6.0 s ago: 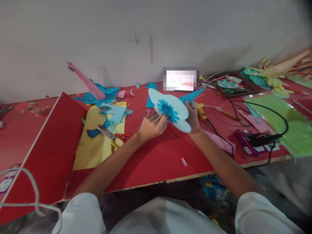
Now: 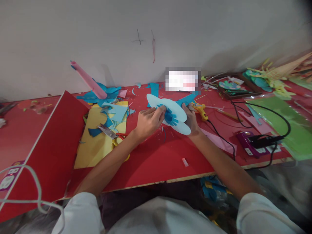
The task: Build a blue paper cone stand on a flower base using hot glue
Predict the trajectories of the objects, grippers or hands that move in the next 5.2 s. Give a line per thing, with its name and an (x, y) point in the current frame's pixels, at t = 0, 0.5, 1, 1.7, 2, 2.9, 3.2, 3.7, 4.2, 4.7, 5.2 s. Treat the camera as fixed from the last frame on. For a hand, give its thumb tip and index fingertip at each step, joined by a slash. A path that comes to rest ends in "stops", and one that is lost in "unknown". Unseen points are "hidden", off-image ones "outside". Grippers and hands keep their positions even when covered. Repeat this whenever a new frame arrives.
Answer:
blue paper cone with flower base: (172, 112) (174, 110) (163, 114) (154, 113) (154, 111) (157, 113) (157, 114) stops
translucent glue stick: hidden (193, 108) (173, 117) (176, 117) (175, 115) (180, 103) (180, 102) (176, 102) (174, 115) (170, 112) (168, 112)
left hand: (162, 111)/(164, 110) (146, 95)/(146, 92) (164, 111)/(160, 97) (158, 109)/(154, 100) (160, 115)/(155, 103) (162, 116)/(159, 106) (158, 113)/(156, 104) (152, 109)/(154, 104) (152, 108)/(154, 105) (151, 106)/(151, 101) (155, 110)/(158, 108)

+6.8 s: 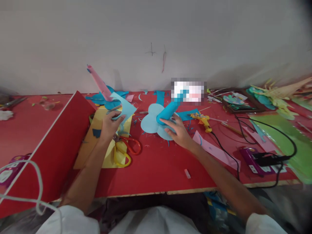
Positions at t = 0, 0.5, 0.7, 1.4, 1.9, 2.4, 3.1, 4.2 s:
blue paper cone with flower base: (163, 117) (149, 104) (152, 105) stops
light blue paper sheet with curved cutout: (126, 107) (123, 106) (116, 106) (105, 112) (120, 104) (158, 77) (156, 88) (171, 91)
scissors with yellow and red handles: (117, 138) (117, 138) (117, 138) (128, 133) (153, 117) (163, 131) (170, 126) (172, 125)
left hand: (125, 115)/(122, 116) (122, 113)/(120, 112) (121, 112)/(118, 113) (108, 111)/(106, 113) (123, 108)/(119, 114) (152, 85)/(146, 92) (155, 91)/(149, 96) (168, 105)/(165, 109)
right hand: (165, 130)/(160, 121) (152, 110)/(148, 108) (136, 133)/(135, 132) (141, 142)/(139, 135) (159, 134)/(162, 125) (156, 146)/(163, 135) (167, 135)/(160, 136) (166, 133)/(166, 136)

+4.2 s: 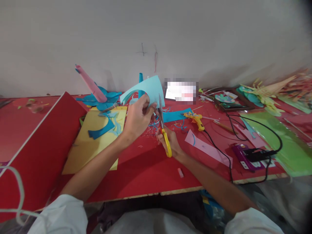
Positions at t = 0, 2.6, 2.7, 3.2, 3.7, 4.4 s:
light blue paper sheet with curved cutout: (152, 88) (152, 91) (152, 91) (151, 90) (149, 92) (154, 100)
left hand: (158, 104)/(155, 108) (157, 102)/(149, 111) (156, 102)/(149, 111) (154, 103)/(149, 111) (152, 98)/(143, 110) (161, 105)/(151, 116)

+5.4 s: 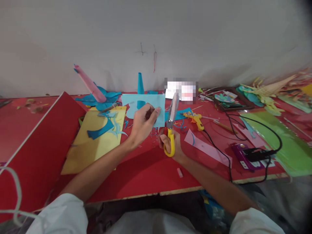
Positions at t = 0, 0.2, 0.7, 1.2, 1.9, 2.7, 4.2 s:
light blue paper sheet with curved cutout: (154, 101) (160, 107) (166, 112) (141, 80) (147, 89) (150, 91) (142, 86)
scissors with yellow and red handles: (170, 124) (175, 124) (182, 120) (161, 126) (160, 126) stops
left hand: (164, 107)/(152, 118) (168, 113)/(156, 122) (166, 123)/(158, 127) (150, 100)/(144, 106) (149, 103)/(147, 110) (148, 105)/(148, 110) (147, 96)/(143, 103)
right hand: (161, 134)/(161, 138) (161, 131)/(164, 137) (168, 124)/(172, 133) (158, 137)/(154, 138) (157, 137)/(156, 139) (153, 137)/(157, 140) (151, 136)/(159, 139)

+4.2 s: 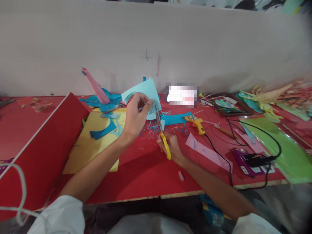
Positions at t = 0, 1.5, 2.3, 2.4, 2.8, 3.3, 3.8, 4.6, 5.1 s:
light blue paper sheet with curved cutout: (148, 89) (145, 88) (154, 94) (154, 94) (153, 94) (153, 94) (151, 95) (153, 102) (153, 101)
left hand: (152, 99)/(148, 106) (151, 102)/(148, 109) (157, 109)/(153, 115) (158, 109)/(153, 115) (159, 108)/(154, 114) (159, 100)/(147, 108) (157, 100)/(148, 111) (162, 105)/(152, 118) (160, 106)/(151, 119)

